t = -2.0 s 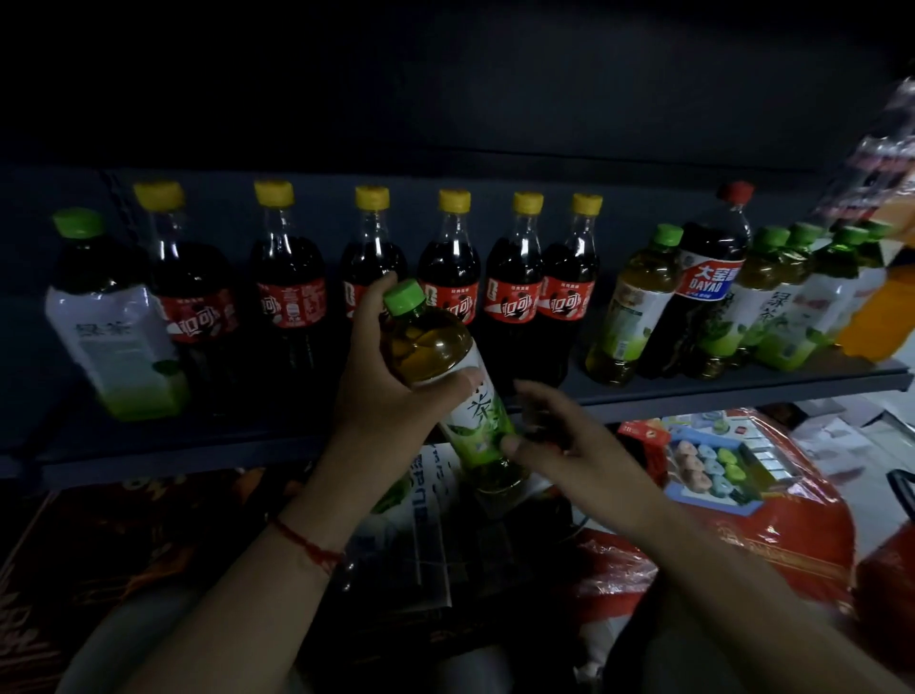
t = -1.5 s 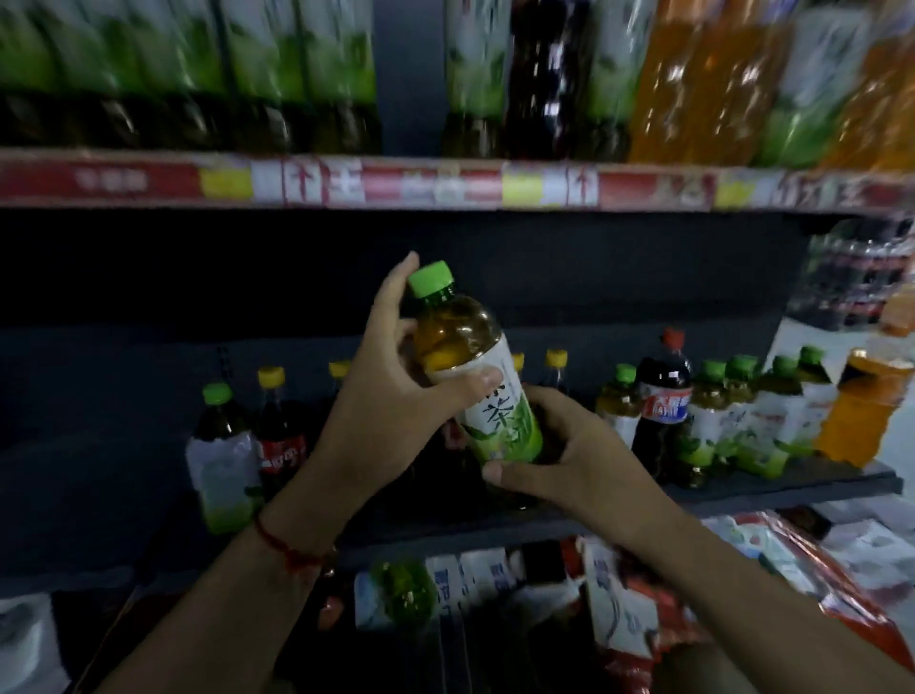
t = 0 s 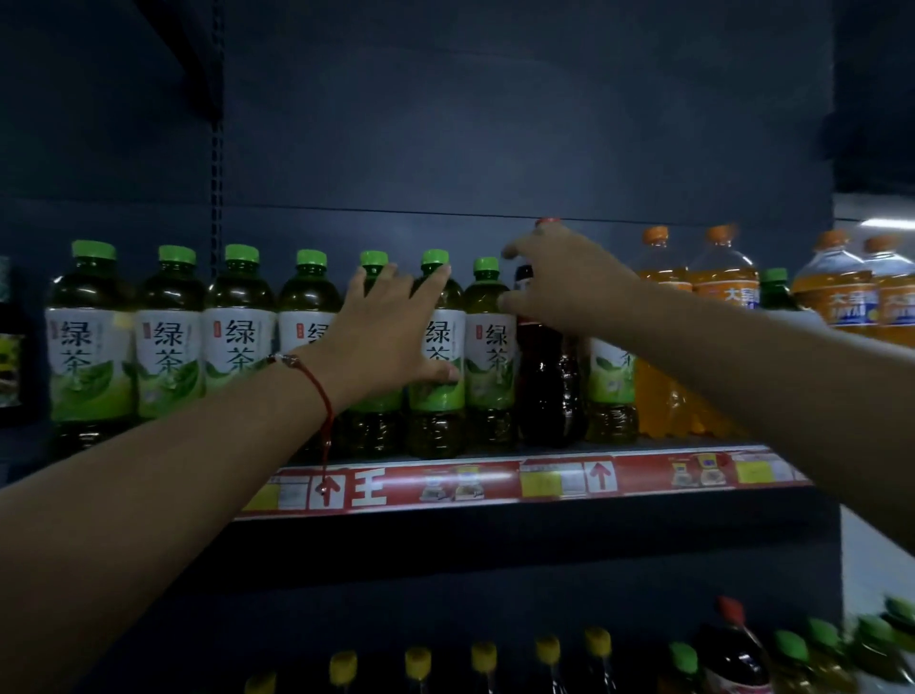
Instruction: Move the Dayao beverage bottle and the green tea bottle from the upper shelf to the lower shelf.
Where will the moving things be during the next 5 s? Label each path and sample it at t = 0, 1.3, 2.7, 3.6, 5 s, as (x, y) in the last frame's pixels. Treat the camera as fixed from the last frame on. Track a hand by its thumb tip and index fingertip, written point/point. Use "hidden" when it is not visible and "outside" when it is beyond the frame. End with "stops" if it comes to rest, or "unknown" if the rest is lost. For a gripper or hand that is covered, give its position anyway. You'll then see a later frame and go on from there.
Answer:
green tea bottle: (682, 675) (682, 675) (682, 675) outside outside
dark Dayao soda bottle with red cap: (549, 351) (635, 367) outside outside outside
left hand: (463, 374)/(445, 257) (714, 407)/(633, 286) outside/(712, 632) outside outside
right hand: (498, 298)/(504, 245) (627, 336)/(690, 196) outside outside outside

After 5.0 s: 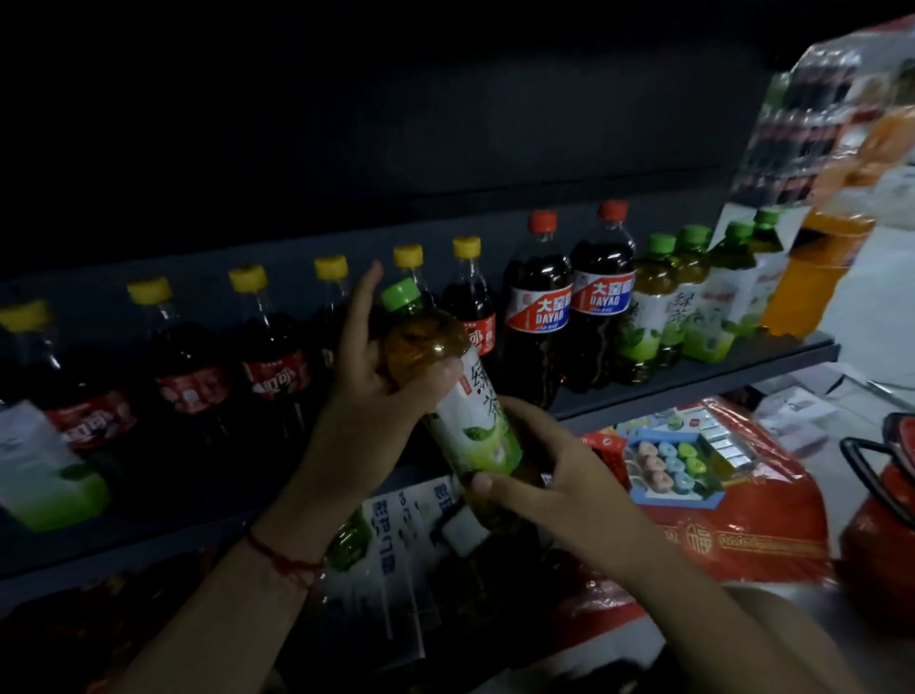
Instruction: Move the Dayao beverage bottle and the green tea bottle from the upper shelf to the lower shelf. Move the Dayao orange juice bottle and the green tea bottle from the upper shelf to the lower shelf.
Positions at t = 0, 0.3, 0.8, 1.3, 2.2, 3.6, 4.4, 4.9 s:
green tea bottle: (457, 401) (513, 289) outside outside outside stops
Dayao orange juice bottle: outside outside outside outside outside outside (682, 389) (753, 403)
left hand: (457, 371)/(386, 265) (536, 244)/(487, 46) unknown
right hand: (475, 481)/(484, 401) (514, 416)/(522, 308) outside outside outside unknown

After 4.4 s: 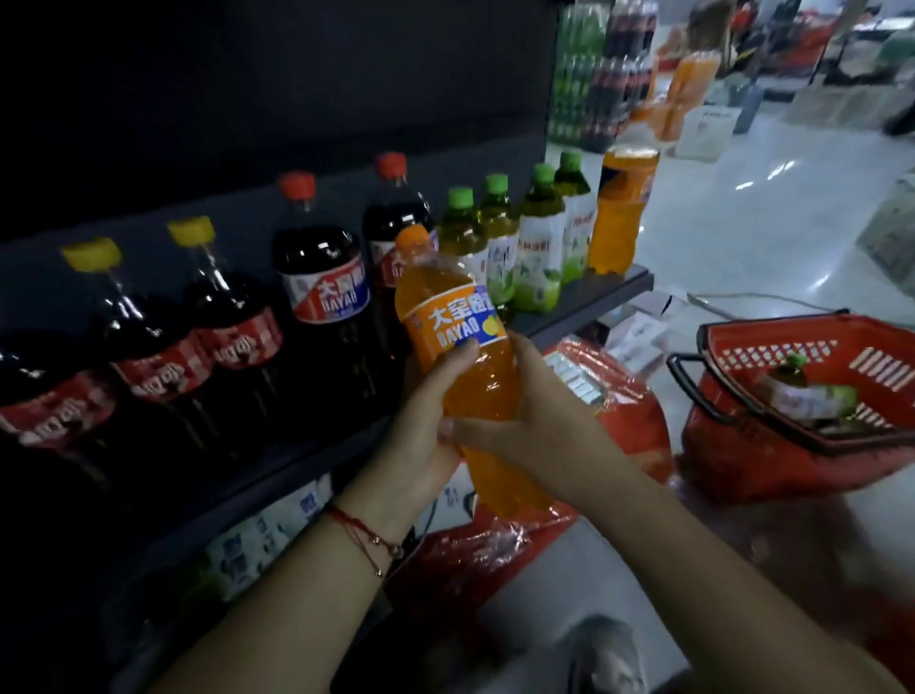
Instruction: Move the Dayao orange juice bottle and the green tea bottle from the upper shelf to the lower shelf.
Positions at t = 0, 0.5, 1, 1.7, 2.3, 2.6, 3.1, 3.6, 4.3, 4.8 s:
Dayao orange juice bottle: (469, 369) (558, 362) (610, 343) (611, 339) (549, 320) (486, 258) (452, 246) (448, 153) stops
green tea bottle: (463, 243) (463, 243) (463, 243) (500, 299) (416, 358) (391, 344) (376, 349) (377, 362) (398, 310) hidden
left hand: (481, 353)/(496, 343) (566, 370)/(535, 331) (505, 270)/(467, 162) (516, 309)/(490, 213) (441, 351)/(367, 254) (430, 342)/(335, 247) (410, 345)/(306, 251) (409, 345)/(304, 251) (384, 226)/outside unknown
right hand: (444, 427)/(483, 337) (517, 422)/(544, 358) (548, 378)/(585, 337) (546, 375)/(585, 334) (520, 376)/(550, 327) (476, 316)/(499, 267) (448, 297)/(486, 252) (458, 301)/(466, 292) (422, 449)/(430, 289) unknown

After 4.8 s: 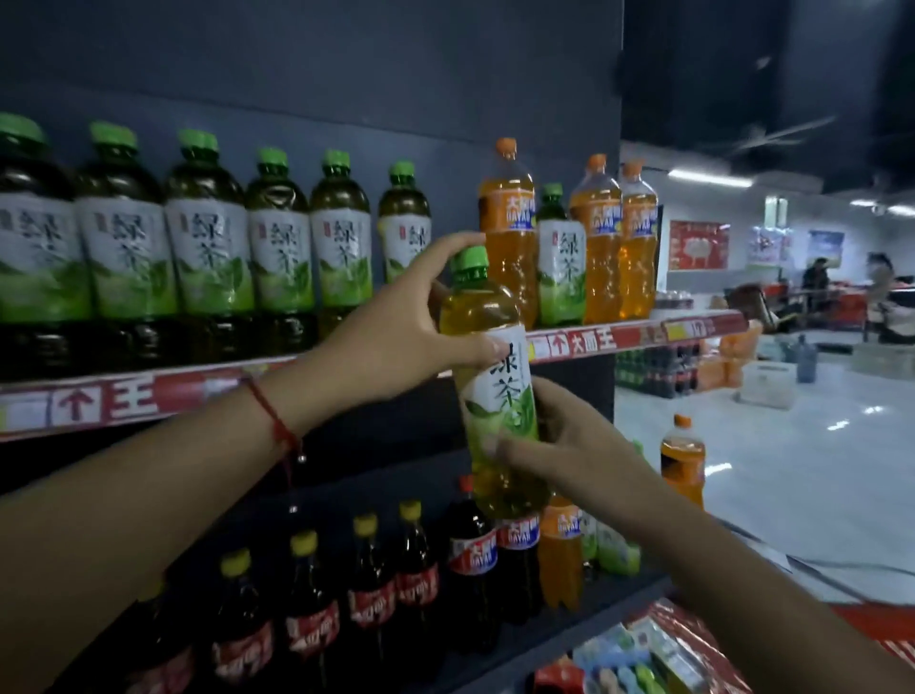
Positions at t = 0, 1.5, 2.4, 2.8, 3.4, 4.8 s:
green tea bottle: (493, 384) (449, 262) (444, 283) stops
Dayao orange juice bottle: (509, 229) (513, 253) (525, 239) (585, 323) (605, 552) hidden
left hand: (511, 347)/(494, 233) (470, 242)/(462, 167) (515, 222)/(470, 131) (650, 324)/(613, 253) (634, 541)/(633, 542) (611, 507)/(594, 437)
right hand: (484, 443)/(485, 395) (476, 199)/(489, 133) (504, 179)/(558, 128) (615, 239)/(649, 208) (642, 554)/(635, 527) unknown

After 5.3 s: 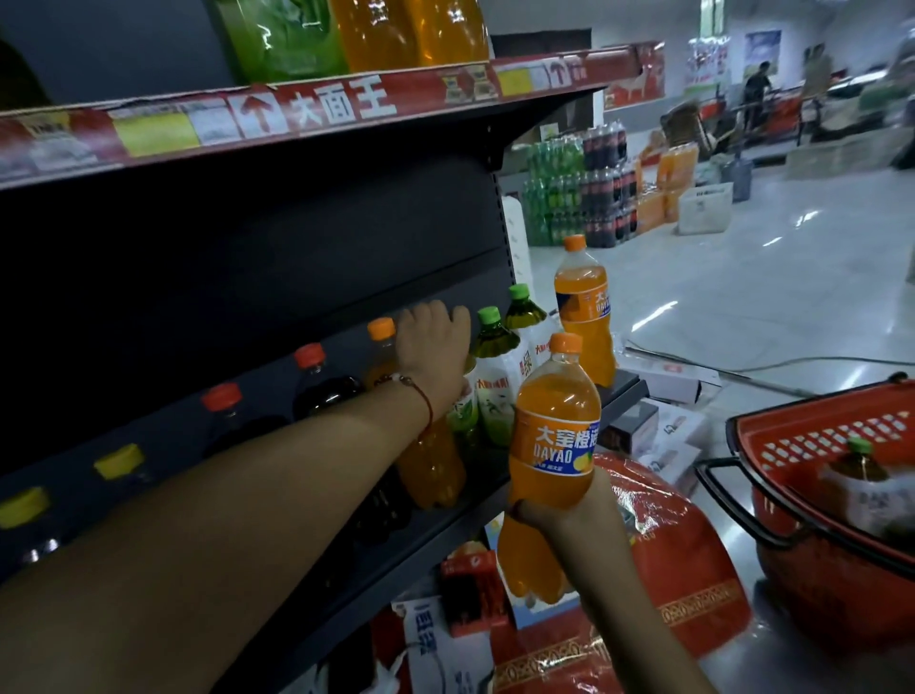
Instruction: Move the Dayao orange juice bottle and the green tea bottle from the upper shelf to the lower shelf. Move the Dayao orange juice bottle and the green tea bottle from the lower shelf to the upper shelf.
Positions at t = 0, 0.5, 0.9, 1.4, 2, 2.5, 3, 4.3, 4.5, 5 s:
Dayao orange juice bottle: hidden (577, 455) (558, 455) (467, 381) (450, 377) (445, 355) stops
green tea bottle: (462, 401) (463, 372) (402, 496) (411, 508) (411, 500) (422, 479) (354, 282) (168, 28) (132, 2) (132, 2)
Dayao orange juice bottle: (376, 32) (376, 32) (376, 32) (376, 32) (376, 32) (376, 32) (376, 32) (376, 32) (376, 32) outside
left hand: (464, 383)/(452, 325) (458, 373)/(415, 288) (387, 512)/(312, 446) (399, 523)/(327, 460) (387, 512)/(318, 441) (380, 499)/(297, 391) (111, 209)/outside outside outside outside

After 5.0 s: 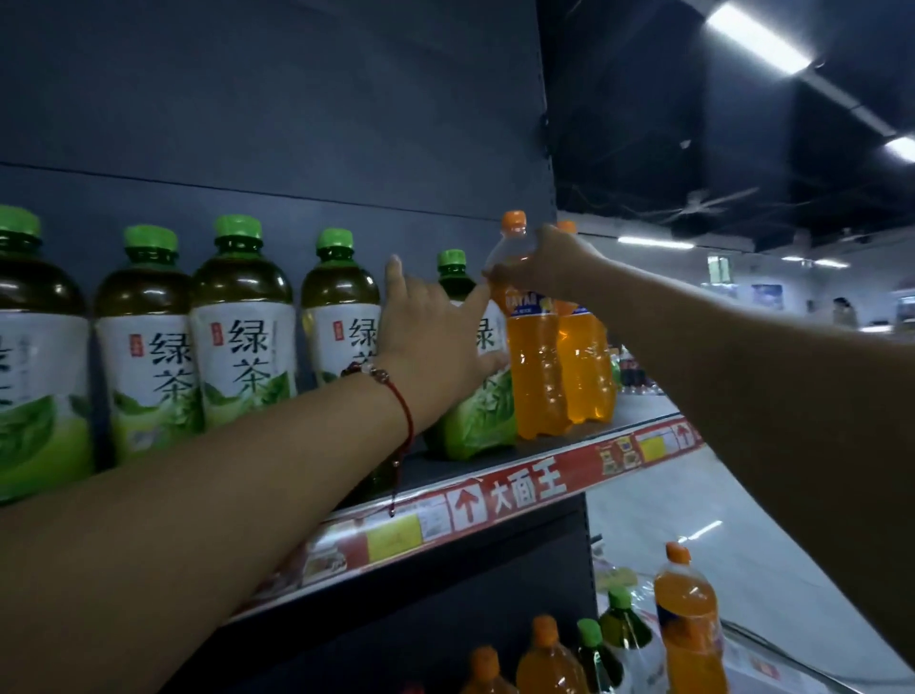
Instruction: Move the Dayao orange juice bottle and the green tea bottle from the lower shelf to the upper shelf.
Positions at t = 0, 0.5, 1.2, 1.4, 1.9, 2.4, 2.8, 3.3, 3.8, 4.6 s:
Dayao orange juice bottle: (526, 326) (546, 313) outside outside outside outside outside outside outside (605, 688)
square green tea bottle with white label: (600, 662) (600, 662) (600, 662) (600, 662) (600, 662) (600, 662) (620, 678) outside outside outside
left hand: (513, 353)/(487, 271) (515, 347)/(477, 273) outside/(709, 634) outside unknown
right hand: (475, 271)/(506, 271) (506, 272)/(560, 223) (760, 627)/(788, 574) outside unknown

